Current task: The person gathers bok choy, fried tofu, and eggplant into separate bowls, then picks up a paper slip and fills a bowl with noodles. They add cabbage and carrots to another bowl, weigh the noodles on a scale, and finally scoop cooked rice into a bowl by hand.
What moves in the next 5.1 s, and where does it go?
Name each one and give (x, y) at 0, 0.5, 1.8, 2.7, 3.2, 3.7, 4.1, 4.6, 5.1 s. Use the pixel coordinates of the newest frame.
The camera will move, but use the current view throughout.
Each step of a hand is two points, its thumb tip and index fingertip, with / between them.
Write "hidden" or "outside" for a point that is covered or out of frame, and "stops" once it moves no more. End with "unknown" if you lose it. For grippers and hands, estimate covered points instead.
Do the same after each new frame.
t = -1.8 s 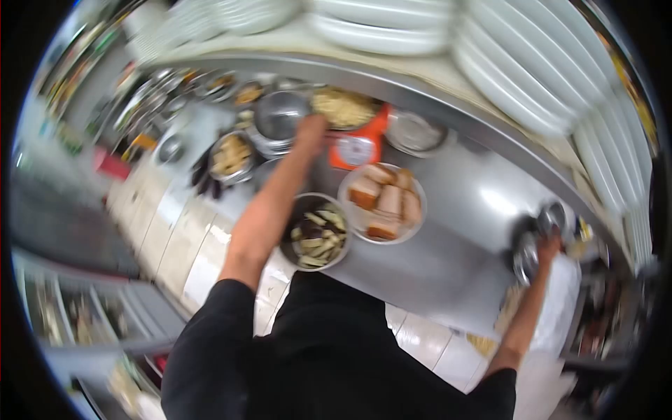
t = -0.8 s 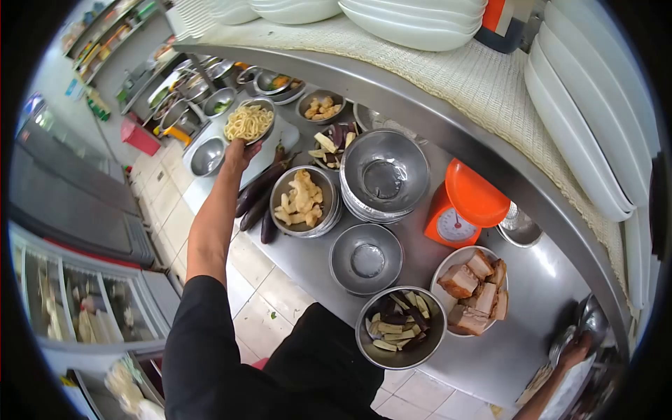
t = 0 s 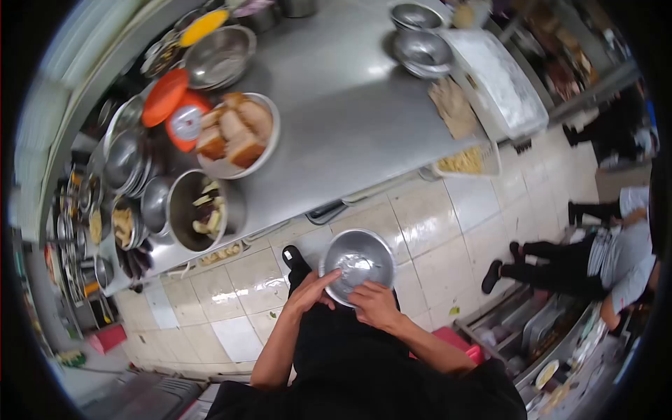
steel mixing bowl: (357, 267) (355, 242) (364, 234) (361, 234) (356, 237) (359, 235) (358, 238) (375, 240) (516, 218)
handful of chopped cabbage: hidden hidden hidden hidden (375, 213) (358, 224) (356, 235) (369, 241) (510, 215)
left hand: (336, 269)/(341, 271) (340, 250)/(339, 247) (349, 237)/(348, 236) (344, 239)/(345, 239) (344, 240)/(346, 237) (341, 241)/(344, 236) (339, 241)/(339, 236) (361, 243)/(361, 232) (504, 216)/(504, 212)
right hand: (358, 306)/(355, 300) (378, 171)/(383, 150) (364, 174)/(371, 164) (376, 167)/(383, 157) (372, 220)/(384, 208) (362, 232)/(369, 218) (399, 175)/(391, 172) (381, 211)/(383, 196) (533, 201)/(532, 189)

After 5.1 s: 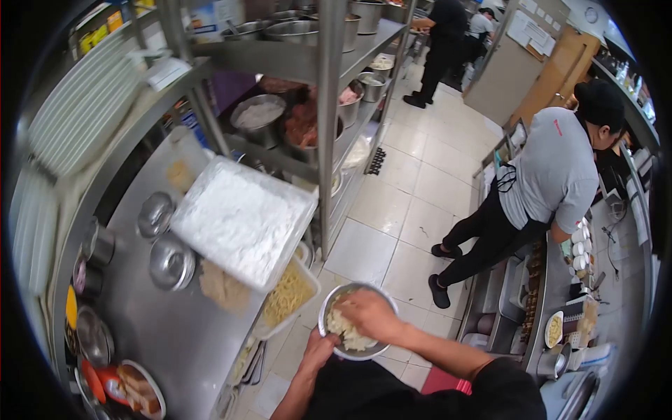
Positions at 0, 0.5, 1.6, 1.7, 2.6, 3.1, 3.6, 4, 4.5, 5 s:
steel mixing bowl: (358, 321) (395, 188) (387, 164) (388, 166) (382, 199) (374, 197) (368, 221) (361, 323) (321, 388) (265, 403)
handful of chopped cabbage: (348, 325) (393, 187) (385, 162) (386, 165) (381, 200) (375, 198) (367, 227) (363, 327) (323, 390) (268, 405)
handful of white food slices: hidden hidden hidden hidden hidden hidden (382, 195) (341, 330) (308, 394) (255, 406)
left hand: (338, 337)/(341, 326) (379, 200)/(382, 195) (386, 166)/(374, 166) (388, 169)/(375, 168) (404, 214)/(385, 218) (397, 209)/(383, 213) (385, 241)/(369, 242) (384, 334)/(364, 340) (341, 390)/(333, 392) (283, 407)/(278, 407)
right hand: (348, 315)/(338, 307) (413, 127)/(413, 122) (355, 48)/(351, 48) (347, 50)/(344, 47) (354, 47)/(352, 45) (351, 48)/(349, 46) (384, 199)/(374, 196) (350, 317)/(340, 325) (240, 371)/(235, 372) (220, 352)/(208, 349)

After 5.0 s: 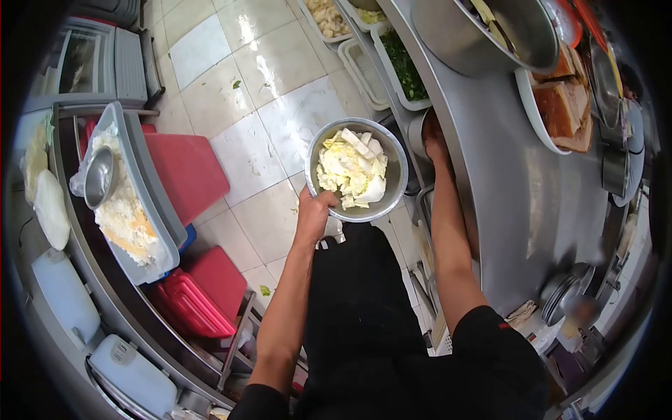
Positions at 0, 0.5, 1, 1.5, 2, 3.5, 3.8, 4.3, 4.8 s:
steel mixing bowl: (356, 169) (361, 150) (348, 145) (293, 88) outside hidden hidden hidden hidden
handful of chopped cabbage: (350, 171) (356, 144) (331, 127) (258, 44) hidden hidden hidden hidden hidden
handful of white food slices: (360, 144) (370, 120) (356, 112) (293, 35) hidden hidden hidden hidden hidden
handful of shredded carrot: hidden hidden (354, 136) (259, 76) outside hidden hidden hidden hidden
left hand: (333, 196)/(335, 182) (336, 162)/(340, 151) (314, 151)/(320, 137) (223, 94)/(238, 78) outside unknown
right hand: (428, 125)/(440, 112) (445, 144)/(461, 138) (360, 142)/(362, 134) (272, 28)/(267, 6) unknown

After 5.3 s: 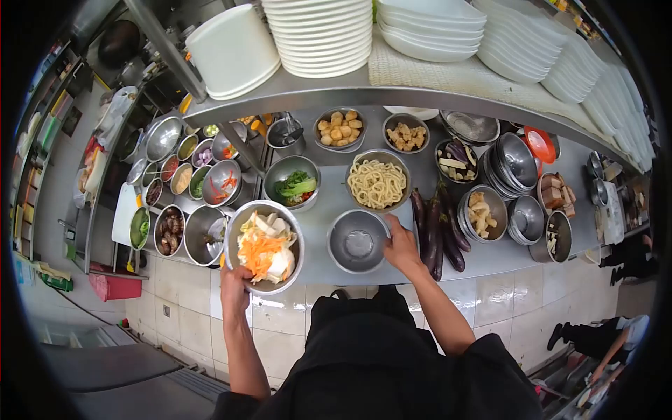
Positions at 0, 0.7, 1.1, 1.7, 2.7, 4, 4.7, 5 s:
steel bowl of noodles: (378, 182) (394, 165) (397, 147) (373, 154) (367, 162) (367, 162) (373, 156) (378, 150)
steel mixing bowl: (265, 247) (323, 215) (364, 181) (366, 189) (364, 208) (364, 208) (364, 203) (368, 195)
handful of chopped cabbage: (265, 254) (326, 219) (372, 189) hidden hidden hidden hidden hidden
handful of white food slices: (272, 224) (335, 196) hidden hidden hidden hidden hidden hidden
handful of shredded carrot: (258, 251) (322, 218) (359, 178) hidden hidden hidden hidden hidden
white paper tub: hidden hidden hidden hidden hidden hidden (373, 207) (387, 185)
empty steel bowl: (359, 241) (378, 258) stops
left hand: (247, 271)/(245, 251) (307, 233)/(298, 215) (350, 187)/(333, 174) (332, 132)/(333, 140) (321, 133)/(318, 133) (320, 120)/(320, 122) (334, 146)/(343, 154) (340, 139)/(359, 142)
right hand: (389, 239)/(388, 212) (414, 177)/(410, 187) (430, 155)/(425, 163) (412, 137)/(410, 137) (421, 134)/(417, 139) (378, 124)/(383, 125) (423, 152)/(402, 154) (422, 145)/(399, 148)

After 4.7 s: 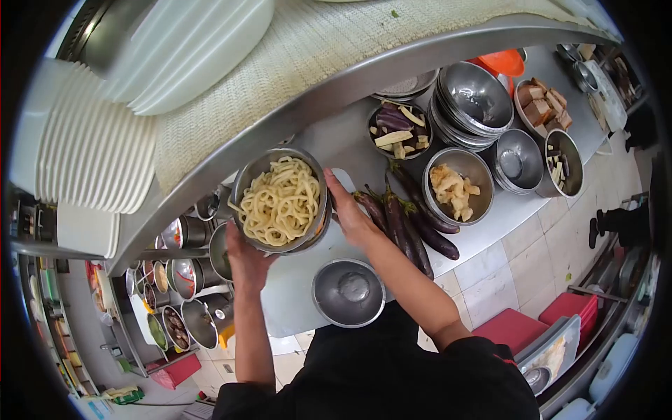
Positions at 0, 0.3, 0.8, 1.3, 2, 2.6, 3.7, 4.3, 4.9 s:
steel bowl of noodles: (279, 199) (279, 193) (315, 136) (308, 136) (304, 130) (310, 123) (244, 182) (236, 205) (305, 150)
steel mixing bowl: (311, 237) (309, 229) (327, 151) (314, 151) (307, 151) stops
white paper tub: (321, 237) (326, 204) (334, 154) (330, 157) (324, 162) stops
handful of pale yellow food slices: (453, 190) (453, 190) (453, 190) (453, 190) (453, 190) (444, 183) (410, 132) hidden hidden
left hand: (230, 220)/(254, 209) (230, 210)/(260, 189) (254, 119)/(285, 114) (254, 123)/(283, 121) (323, 291)/(330, 293) (278, 124)/(280, 126) (231, 197)/(233, 194) (230, 225)/(233, 217) (274, 155)/(273, 145)
right hand: (330, 167)/(317, 170) (324, 159)/(309, 165) (353, 86)/(336, 92) (347, 90)/(339, 98) (455, 222)/(461, 196) (445, 200)/(450, 160) (404, 149)/(415, 116) (301, 100)/(301, 81) (336, 115)/(334, 108)

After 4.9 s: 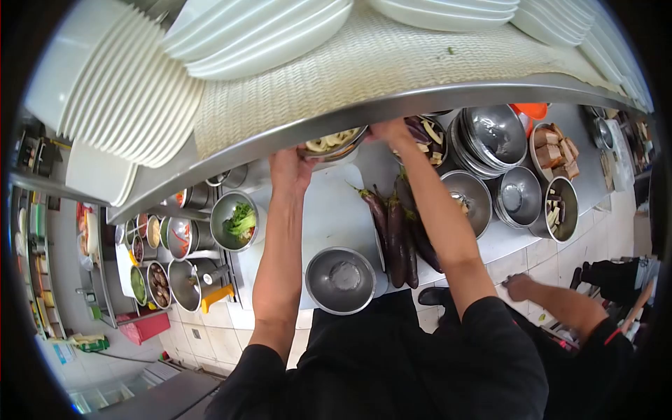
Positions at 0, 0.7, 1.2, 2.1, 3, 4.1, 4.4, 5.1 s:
steel bowl of noodles: (332, 142) (260, 171) (257, 169) (301, 193) stops
empty steel bowl: (340, 280) (340, 280) (340, 280) (340, 280) (340, 280) (476, 233) (501, 225) (563, 219)
left hand: (299, 139)/(300, 129) (247, 179)/(250, 168) (258, 180)/(255, 179) (291, 215)/(288, 208) (286, 263)/(291, 266) (454, 249)/(454, 243) (496, 250)/(492, 246) (569, 235)/(566, 229)
right hand: (363, 114)/(363, 107) (415, 162)/(418, 153) (449, 213)/(450, 198) (352, 118)/(359, 100) (409, 216)/(412, 230) (500, 317)/(499, 313) (532, 329)/(535, 326) (574, 257)/(575, 255)

